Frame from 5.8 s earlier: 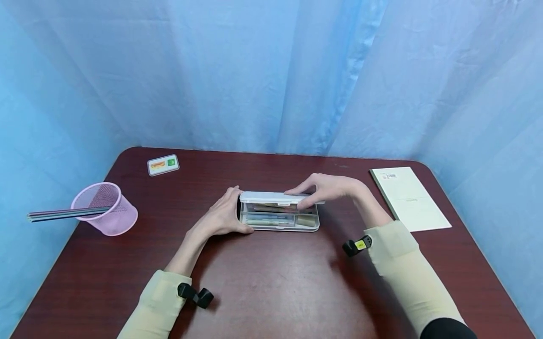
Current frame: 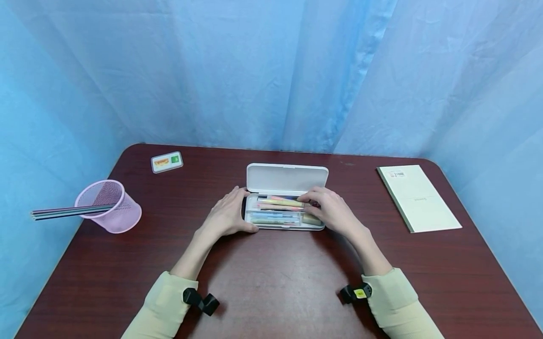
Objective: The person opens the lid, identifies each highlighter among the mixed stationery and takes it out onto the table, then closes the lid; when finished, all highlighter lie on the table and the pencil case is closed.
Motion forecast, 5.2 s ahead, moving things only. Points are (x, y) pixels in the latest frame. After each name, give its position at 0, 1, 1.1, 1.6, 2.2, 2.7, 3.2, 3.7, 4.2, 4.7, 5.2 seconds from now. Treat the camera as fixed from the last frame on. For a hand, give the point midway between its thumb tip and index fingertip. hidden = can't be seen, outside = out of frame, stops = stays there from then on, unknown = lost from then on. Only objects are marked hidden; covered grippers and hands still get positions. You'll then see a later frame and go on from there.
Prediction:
yellow highlighter: (286, 202) (286, 202) (286, 202) (289, 201) (299, 202) (343, 198) (349, 198) stops
right hand: (304, 204) (303, 205) (304, 204) (306, 203) (321, 201) (364, 197) stops

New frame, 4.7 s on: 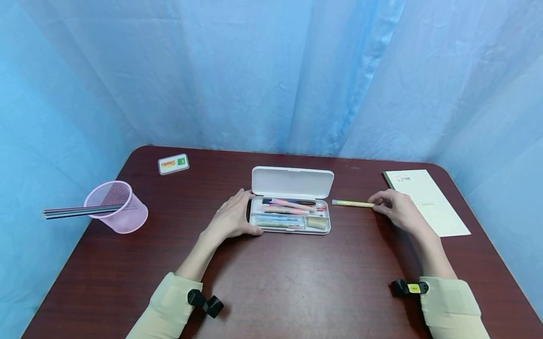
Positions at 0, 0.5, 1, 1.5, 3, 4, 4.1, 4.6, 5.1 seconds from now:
peach and pink highlighter: (287, 211) (287, 211) (287, 211) (287, 211) (286, 210) (327, 210) (331, 211) (354, 208) (355, 210)
right hand: (374, 205) (374, 203) (344, 199) (303, 209) (301, 212) (345, 212) (348, 212) (368, 211) (369, 212)

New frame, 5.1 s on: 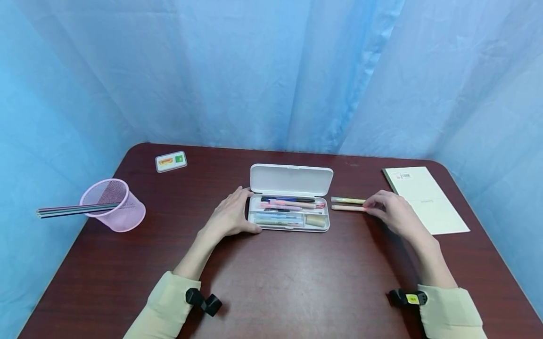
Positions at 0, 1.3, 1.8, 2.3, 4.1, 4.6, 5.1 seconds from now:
pale pink highlighter: (290, 203) (290, 203) (290, 203) (290, 203) (290, 203) (298, 202) (341, 208)
right hand: (368, 209) (368, 210) (368, 209) (349, 201) (306, 205) (315, 204) (357, 210)

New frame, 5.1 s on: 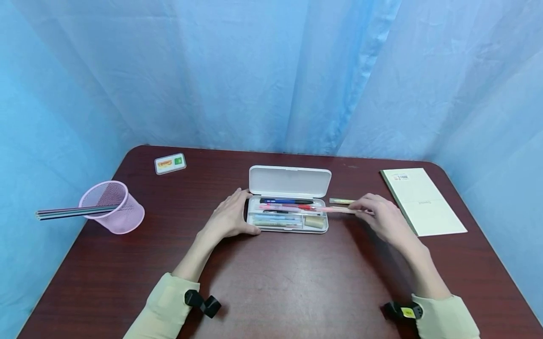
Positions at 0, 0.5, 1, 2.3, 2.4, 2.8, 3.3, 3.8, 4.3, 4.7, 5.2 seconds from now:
pale pink highlighter: (339, 209) (353, 214) (353, 218) (353, 219) (353, 219) (353, 218) (359, 220) stops
right hand: (355, 211) (370, 215) (369, 217) (369, 218) (369, 218) (370, 217) (367, 214) (313, 204) (293, 208) stops

